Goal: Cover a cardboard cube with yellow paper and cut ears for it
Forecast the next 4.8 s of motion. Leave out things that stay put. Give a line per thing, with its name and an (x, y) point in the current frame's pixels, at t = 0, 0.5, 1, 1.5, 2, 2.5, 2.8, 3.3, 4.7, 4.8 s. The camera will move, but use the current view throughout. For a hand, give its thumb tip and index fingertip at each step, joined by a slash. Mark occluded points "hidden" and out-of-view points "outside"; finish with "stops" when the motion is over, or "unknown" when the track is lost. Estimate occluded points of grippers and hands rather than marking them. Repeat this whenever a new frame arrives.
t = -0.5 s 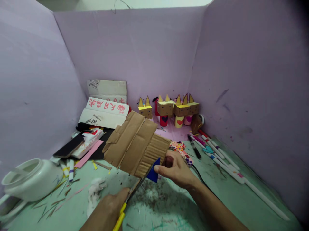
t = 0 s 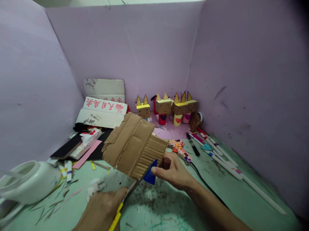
brown corrugated cardboard sheet: (134, 146) (135, 148) (137, 149) (135, 148) (136, 145) (131, 152) (128, 153) (128, 154) (133, 163) (134, 161)
blue ear-shaped template: (151, 175) (150, 177) (150, 178) (150, 180) (148, 182) (147, 185) (147, 185) (147, 184) (147, 186) (148, 187)
left hand: (112, 215)/(125, 202) (113, 216)/(125, 201) (110, 217)/(120, 207) unknown
right hand: (151, 175)/(149, 167) (150, 176)/(148, 170) (149, 177)/(149, 172) (147, 179)/(151, 172) (146, 179)/(145, 169) (147, 181)/(142, 163) (147, 181)/(143, 162) (147, 182)/(143, 160) (146, 190)/(140, 164) (146, 190)/(141, 165)

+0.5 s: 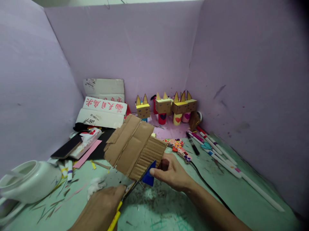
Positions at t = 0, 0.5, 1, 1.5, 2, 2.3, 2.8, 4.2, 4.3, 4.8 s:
brown corrugated cardboard sheet: (134, 147) (136, 148) (135, 147) (135, 144) (130, 151) (128, 151) (129, 153) (133, 161) (134, 159) (135, 158)
blue ear-shaped template: (149, 176) (150, 177) (149, 178) (147, 180) (147, 184) (147, 183) (147, 182) (147, 184) (148, 185) (150, 186)
left hand: (113, 214)/(125, 200) (110, 216)/(120, 205) unknown
right hand: (149, 174)/(147, 169) (149, 176)/(149, 171) (146, 177)/(150, 171) (146, 178)/(145, 168) (146, 179)/(142, 162) (147, 179)/(143, 161) (146, 180)/(143, 159) (146, 188)/(140, 162) (146, 188)/(141, 164) (148, 189)/(139, 159)

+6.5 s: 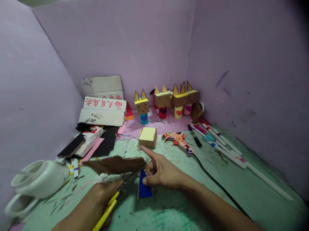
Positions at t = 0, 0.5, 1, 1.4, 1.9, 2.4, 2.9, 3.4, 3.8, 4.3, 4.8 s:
scissors with red and yellow handles: hidden (106, 163) (125, 158) (129, 165) (122, 159) (118, 161) (115, 161) stops
brown corrugated cardboard sheet: (116, 166) (113, 158) (101, 156) stops
blue ear-shaped template: (144, 186) (143, 184) (145, 163) (143, 167) (149, 158) (147, 161) (145, 167) (144, 167) (140, 169) (141, 167) (142, 172)
right hand: (143, 185)/(141, 147) (143, 184)/(136, 156) (144, 162)/(147, 155) (142, 165)/(147, 160) (145, 160)/(148, 155) (144, 162)/(147, 157) (139, 170)/(143, 166) (141, 169)/(144, 168) (140, 166)/(141, 167) (140, 171)/(139, 164) (139, 176)/(143, 170)

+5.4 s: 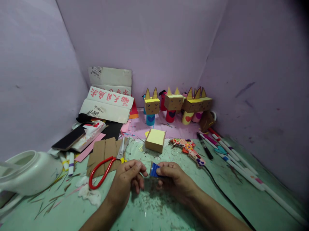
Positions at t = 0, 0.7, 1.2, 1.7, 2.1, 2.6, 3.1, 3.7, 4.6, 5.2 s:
blue ear-shaped template: (155, 170) (153, 176) (153, 177) (150, 178) (148, 168) (152, 170) (152, 170) (152, 169) (155, 170) (156, 168)
left hand: (145, 162)/(146, 170) (153, 173)/(146, 182) (153, 171)/(147, 185) (153, 170)/(148, 175) (144, 163)/(139, 168) (149, 164)/(148, 171) (155, 171)/(147, 172) (154, 173)/(147, 174) (156, 171)/(151, 174) (155, 173)/(151, 175)
right hand: (156, 172)/(157, 173) (151, 178)/(154, 177) (151, 179)/(154, 178) (150, 177)/(151, 178) (154, 169)/(151, 162) (157, 162)/(157, 164) (157, 163)/(156, 163) (154, 166)/(154, 169) (152, 169)/(155, 176) (153, 173)/(152, 177)

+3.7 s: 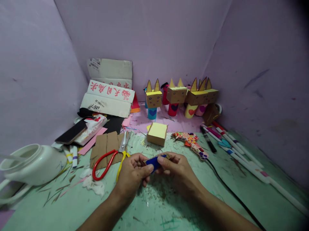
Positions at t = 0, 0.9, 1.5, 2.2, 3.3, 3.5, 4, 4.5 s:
scissors with red and yellow handles: (120, 155) (120, 155) (120, 155) (120, 155) (103, 151) (127, 155) (144, 150) (145, 153)
blue ear-shaped template: (154, 162) (156, 163) (158, 161) (162, 159) (167, 154) (170, 152) (165, 158) (164, 158)
left hand: (156, 166)/(149, 166) (157, 164)/(152, 166) (157, 166)/(153, 168) (147, 162)/(145, 155) (114, 163)/(117, 144) (135, 160)/(135, 151) (159, 158)/(152, 146) (156, 158)/(154, 149)
right hand: (156, 159)/(155, 162) (154, 162)/(156, 168) (154, 166)/(154, 169) (160, 159)/(160, 159) (165, 154)/(163, 154) (169, 152)/(166, 151) (161, 160)/(160, 160) (162, 159)/(163, 160)

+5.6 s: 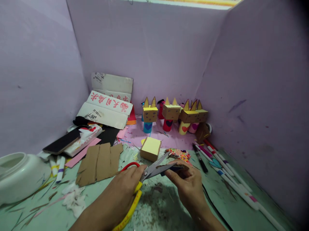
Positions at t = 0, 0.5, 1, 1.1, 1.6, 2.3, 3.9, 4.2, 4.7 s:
scissors with red and yellow handles: hidden hidden (104, 162) (106, 164) (106, 166) (106, 166) (106, 164) (107, 162) (113, 184)
blue ear-shaped template: (169, 170) (167, 170) (161, 173) (159, 175) (148, 204) (148, 176) (163, 167) (165, 164) (165, 170)
right hand: (164, 169)/(166, 169) (163, 169)/(165, 168) (158, 173)/(161, 174) (156, 177)/(159, 178) (146, 210)/(153, 205) (150, 182)/(150, 176) (160, 169)/(163, 167) (163, 167)/(170, 170) (162, 173)/(163, 167)

